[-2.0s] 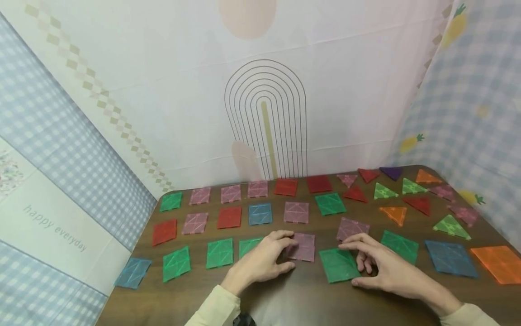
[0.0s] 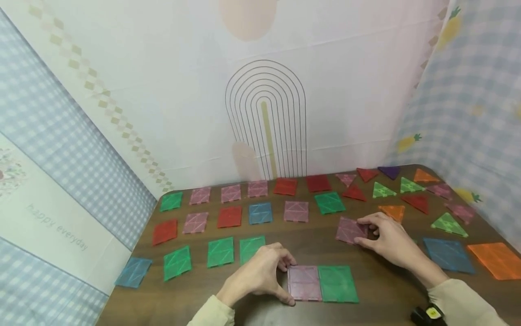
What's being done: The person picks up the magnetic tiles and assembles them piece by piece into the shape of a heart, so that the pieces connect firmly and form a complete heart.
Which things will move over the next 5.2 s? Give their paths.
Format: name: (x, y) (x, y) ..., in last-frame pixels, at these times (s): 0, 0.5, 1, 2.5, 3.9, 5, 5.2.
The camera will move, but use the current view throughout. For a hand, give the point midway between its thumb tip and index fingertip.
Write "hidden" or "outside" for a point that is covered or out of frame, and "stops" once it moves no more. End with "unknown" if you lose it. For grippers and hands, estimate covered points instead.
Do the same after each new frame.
purple square magnetic tile: (352, 231) (339, 242) (331, 249) stops
purple square magnetic tile: (296, 211) (296, 211) (296, 211) (296, 211) (295, 222) (301, 252) (301, 252)
left hand: (297, 284) (297, 284) (297, 284) (299, 218) (291, 222) (295, 253) (296, 255)
right hand: (356, 232) (343, 239) (336, 244) (344, 269) stops

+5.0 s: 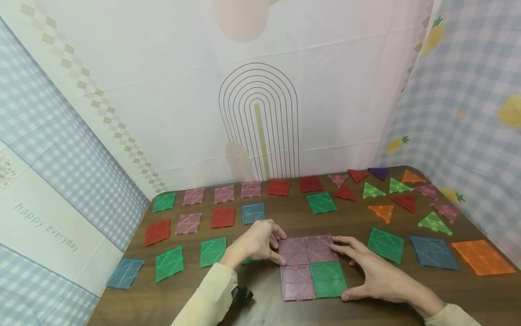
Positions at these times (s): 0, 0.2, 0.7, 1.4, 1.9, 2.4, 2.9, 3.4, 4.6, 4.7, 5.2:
green square magnetic tile: (386, 245) (386, 245) (385, 243) (377, 239) (349, 242) (342, 242) stops
blue square magnetic tile: (434, 253) (434, 253) (434, 253) (434, 253) (434, 253) (434, 253) (434, 253) (434, 253) (414, 252) (406, 251) (367, 276)
right hand: (335, 268) (335, 267) (382, 237) (372, 238) (350, 240) (343, 241) (361, 233) (423, 231) (408, 249) (403, 251) (369, 270)

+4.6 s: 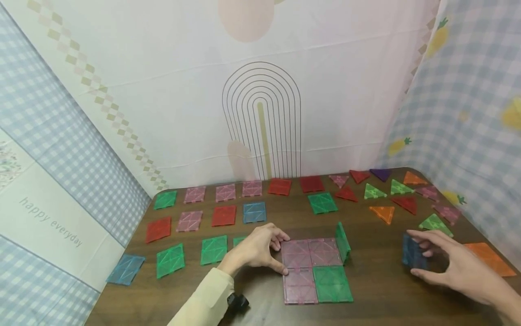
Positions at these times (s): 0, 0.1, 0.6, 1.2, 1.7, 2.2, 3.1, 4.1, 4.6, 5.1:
blue square magnetic tile: (414, 254) (407, 252) (368, 276) (354, 273) (353, 272) (349, 273) stops
orange square magnetic tile: (490, 257) (490, 257) (490, 257) (490, 257) (490, 257) (490, 257) (480, 257) (430, 254) (417, 254) (382, 237)
right hand: (409, 250) (403, 252) (369, 270) (358, 273) (360, 269) (444, 235) (482, 249) (434, 248) (412, 252) (387, 235)

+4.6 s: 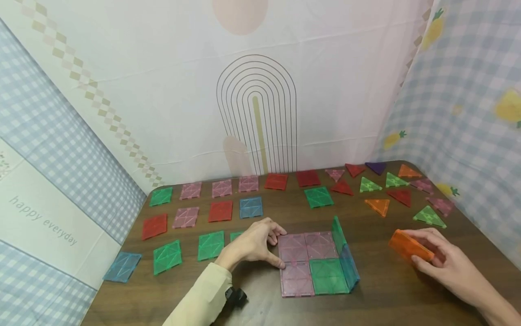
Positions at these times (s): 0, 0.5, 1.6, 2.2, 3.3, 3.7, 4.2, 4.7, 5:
green square magnetic tile: (339, 235) (339, 235) (339, 235) (339, 235) (339, 235) (318, 236) (319, 240) (320, 242) (315, 241)
blue square magnetic tile: (349, 266) (349, 266) (349, 266) (349, 266) (349, 266) (349, 266) (330, 275) stops
orange square magnetic tile: (411, 246) (377, 230) (319, 219) (319, 219) (316, 218) (317, 219) (318, 220) (316, 217) (314, 217)
left hand: (287, 250) (287, 250) (287, 250) (289, 247) (309, 223) stops
right hand: (407, 244) (383, 228) (330, 219) (327, 222) (307, 265) (311, 274) (311, 259) (313, 256) (311, 254)

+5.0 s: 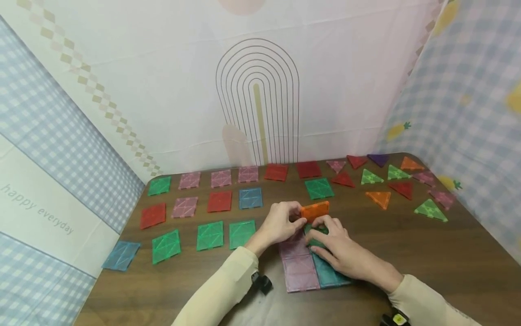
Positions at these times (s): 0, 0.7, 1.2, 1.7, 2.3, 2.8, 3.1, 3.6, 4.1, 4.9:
green square magnetic tile: (317, 236) (316, 240) (316, 231) (335, 225) (339, 228) (340, 234) stops
blue square magnetic tile: (331, 272) (328, 273) (329, 279) (329, 279) (329, 279) (329, 279) (329, 279) (329, 279) (325, 285) (324, 291)
orange square magnetic tile: (315, 211) (307, 213) (305, 208) (307, 212) (318, 217) (318, 221) stops
right hand: (310, 247) (316, 240) (316, 231) (328, 228) (336, 227) (338, 230) (348, 231) (315, 282) (320, 291) (316, 292)

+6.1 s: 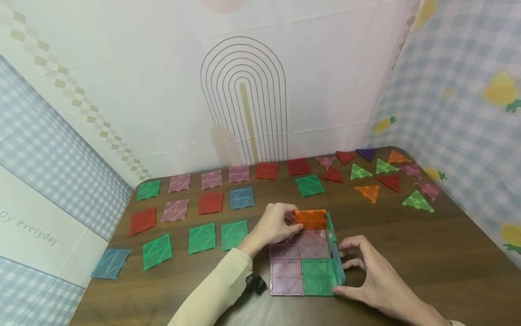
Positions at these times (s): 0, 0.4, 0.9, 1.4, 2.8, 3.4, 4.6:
purple square magnetic tile: (287, 277) (287, 275) (288, 271) (289, 272) (289, 272) (289, 272) (297, 253)
green square magnetic tile: (318, 276) (320, 273) (321, 267) (321, 268) (321, 268) (321, 268) (325, 247)
purple square magnetic tile: (313, 244) (313, 241) (313, 237) (312, 238) (312, 238) (312, 238) (315, 220)
purple square magnetic tile: (283, 247) (284, 245) (284, 242) (283, 242) (283, 242) (283, 242) (288, 226)
green square magnetic tile: (331, 230) (329, 227) (328, 224) (329, 225) (329, 225) (329, 225) (330, 207)
blue square magnetic tile: (338, 265) (338, 262) (338, 256) (339, 257) (339, 257) (339, 257) (342, 232)
orange square magnetic tile: (310, 219) (309, 217) (308, 215) (308, 216) (308, 216) (308, 216) (310, 200)
green square magnetic tile: (309, 186) (309, 186) (309, 186) (309, 186) (287, 199) (276, 204) (284, 204)
left hand: (303, 224) (302, 223) (303, 219) (299, 220) (285, 206) (273, 207) (281, 208)
right hand: (337, 266) (334, 257) (332, 256) (334, 255) (335, 256) (335, 255) (332, 225)

